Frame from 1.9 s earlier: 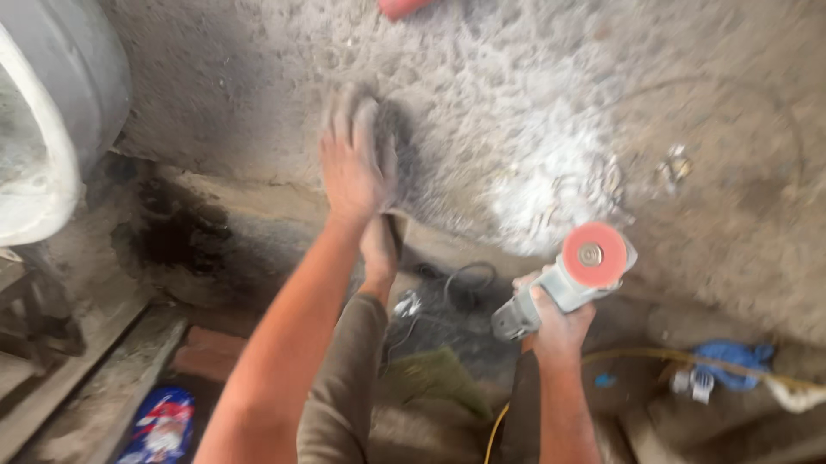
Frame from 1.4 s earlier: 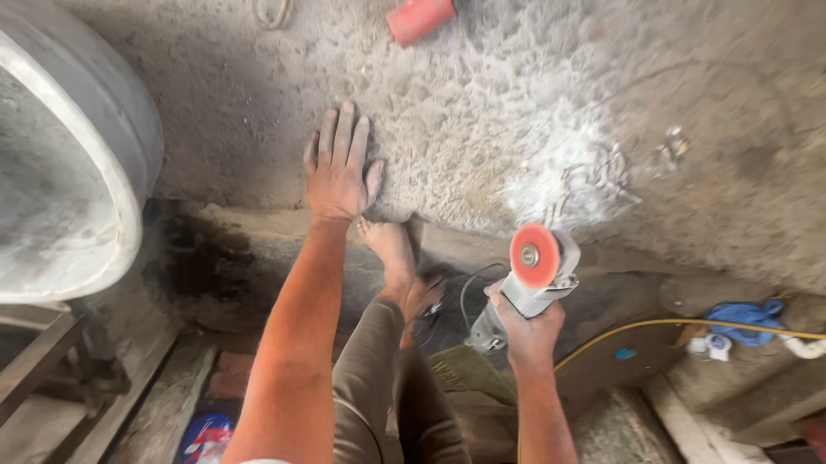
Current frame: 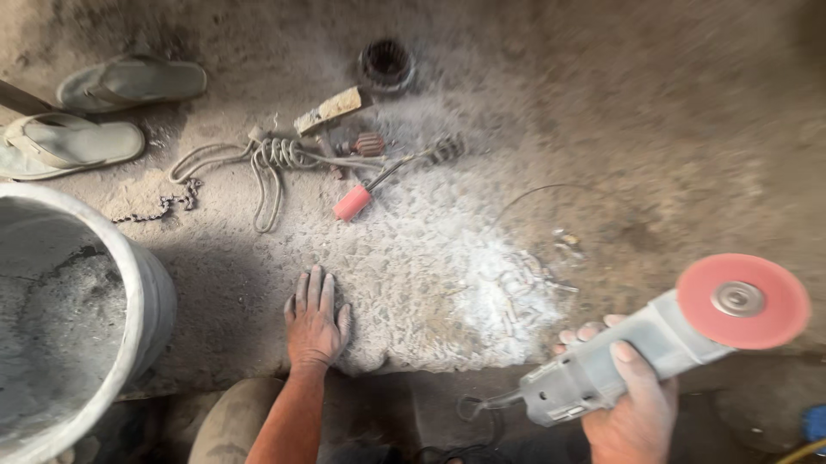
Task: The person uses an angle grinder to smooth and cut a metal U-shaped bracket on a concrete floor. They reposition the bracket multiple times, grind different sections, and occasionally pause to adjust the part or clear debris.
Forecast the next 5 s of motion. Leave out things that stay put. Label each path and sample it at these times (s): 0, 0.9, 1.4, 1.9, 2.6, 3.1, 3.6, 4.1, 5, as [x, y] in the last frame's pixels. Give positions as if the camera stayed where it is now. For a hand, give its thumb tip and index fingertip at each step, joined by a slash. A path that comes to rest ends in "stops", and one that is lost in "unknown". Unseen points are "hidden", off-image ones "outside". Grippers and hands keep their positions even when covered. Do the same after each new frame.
grey angle grinder with red disc: [665, 340] [733, 435] [696, 399] [766, 424] outside outside outside outside outside
bent U-shaped metal bracket: [239, 170] [239, 170] [239, 170] [239, 170] [239, 170] [239, 170] [252, 185] [230, 172] [387, 281]
left hand: [345, 309]/[326, 277] outside/[604, 453] outside/[564, 390] [449, 280]/[444, 256] [435, 252]/[430, 240] [381, 220]/[376, 214] [316, 211]/[303, 199] [200, 111]/[191, 120] [388, 258]/[384, 254]
right hand: [618, 351]/[615, 322] [707, 430]/[699, 398] [676, 385]/[657, 365] [736, 411]/[713, 383] [814, 390]/[787, 364] outside/[756, 451] outside/[751, 441] outside/[752, 454] outside

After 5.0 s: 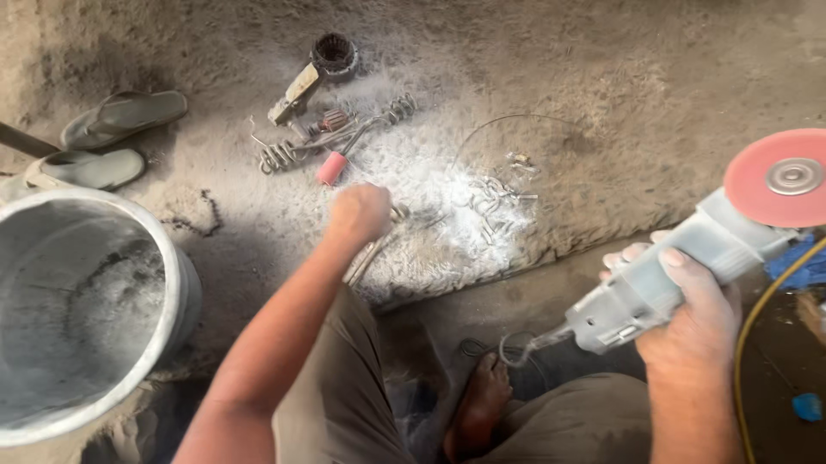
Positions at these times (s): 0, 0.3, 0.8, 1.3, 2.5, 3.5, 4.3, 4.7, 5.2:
grey angle grinder with red disc: [697, 255] [697, 245] [656, 238] [653, 233] [669, 236] [634, 231] [580, 254] [563, 247] [565, 246]
bent U-shaped metal bracket: [382, 232] [408, 233] [407, 225] [372, 232] [390, 228] [373, 205] stops
left hand: [378, 214]/[374, 213] [406, 232]/[400, 236] [411, 229]/[403, 231] [405, 257]/[398, 246] [403, 280]/[377, 207] [414, 239]/[390, 203] [501, 342]/[535, 334] [511, 331]/[535, 325] [509, 335]/[535, 323]
right hand: [671, 262]/[662, 241] [673, 249]/[663, 227] [632, 241]/[629, 220] [630, 231]/[627, 213] [640, 242]/[642, 219] [611, 224]/[608, 220] [559, 249]/[560, 240] [537, 251]/[541, 241] [537, 246]/[543, 237]

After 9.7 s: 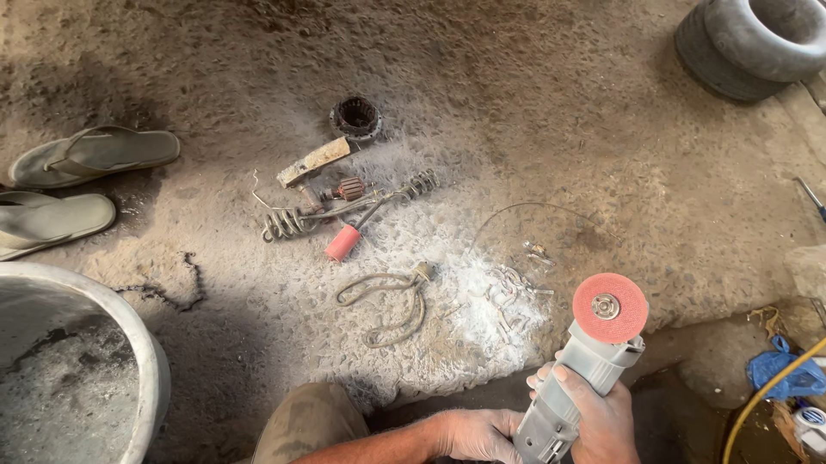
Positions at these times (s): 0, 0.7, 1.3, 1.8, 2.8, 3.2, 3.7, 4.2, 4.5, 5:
grey angle grinder with red disc: [583, 369] [588, 364] [589, 366] [585, 367] [572, 363] [580, 380] [602, 388] [600, 389] [605, 399] [597, 397]
bent U-shaped metal bracket: [390, 303] [390, 303] [390, 303] [390, 303] [400, 300] [391, 301] [389, 299] [398, 299] [440, 294] [418, 303]
left hand: outside/[548, 456] outside/[547, 452] outside/[549, 449] outside/[546, 449] [400, 348]/[370, 274] [420, 342]/[413, 293] [441, 322]/[443, 300] [439, 282]/[418, 265] [461, 308]/[447, 281] [451, 341]/[450, 318]
right hand: [559, 369]/[561, 354] [564, 368]/[565, 353] [563, 368]/[563, 351] [561, 369]/[560, 352] [543, 373]/[548, 365] [550, 388]/[557, 376] [571, 399]/[576, 390] [569, 399]/[570, 389] [574, 409]/[577, 397] [566, 407]/[571, 393]

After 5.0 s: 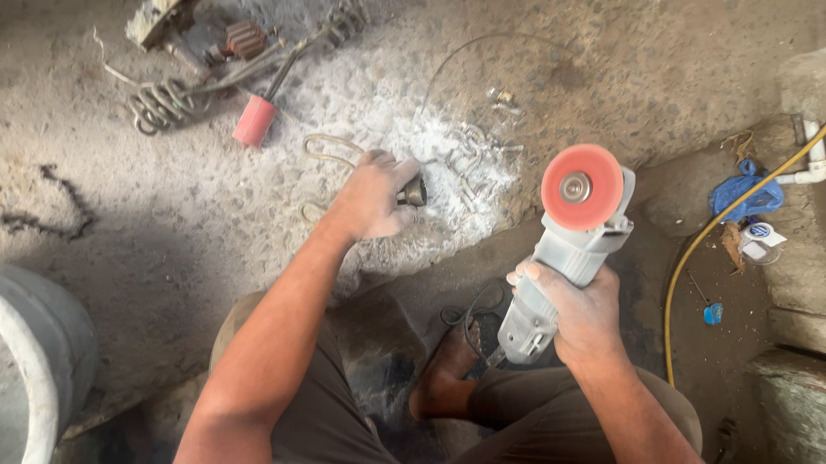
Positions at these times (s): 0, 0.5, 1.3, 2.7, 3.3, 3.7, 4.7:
grey angle grinder with red disc: [564, 254] [538, 246] [478, 238] [464, 228] [465, 231] stops
left hand: [408, 214]/[404, 189] [378, 239]/[357, 161] [386, 219]/[384, 172] [365, 213]/[379, 219] [367, 228]/[379, 223] stops
right hand: [531, 268]/[537, 253] [506, 264]/[513, 249] [461, 256]/[468, 245] [449, 248]/[453, 239] [449, 250]/[455, 241] [449, 250]/[455, 241] [446, 252]/[450, 246]

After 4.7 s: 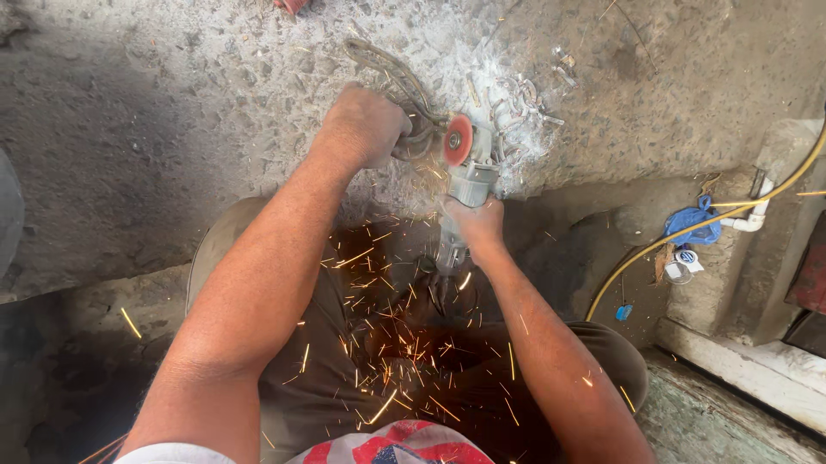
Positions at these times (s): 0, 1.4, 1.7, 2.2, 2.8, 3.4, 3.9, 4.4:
bent U-shaped metal bracket: [401, 103] [373, 57] [407, 129] [408, 131] [411, 128] stops
left hand: [379, 147]/[394, 143] [355, 106]/[381, 18] [401, 194]/[376, 161] [411, 196]/[385, 160] [410, 191]/[392, 155] [411, 192]/[391, 159] [422, 193]/[400, 156] [420, 187]/[397, 162]

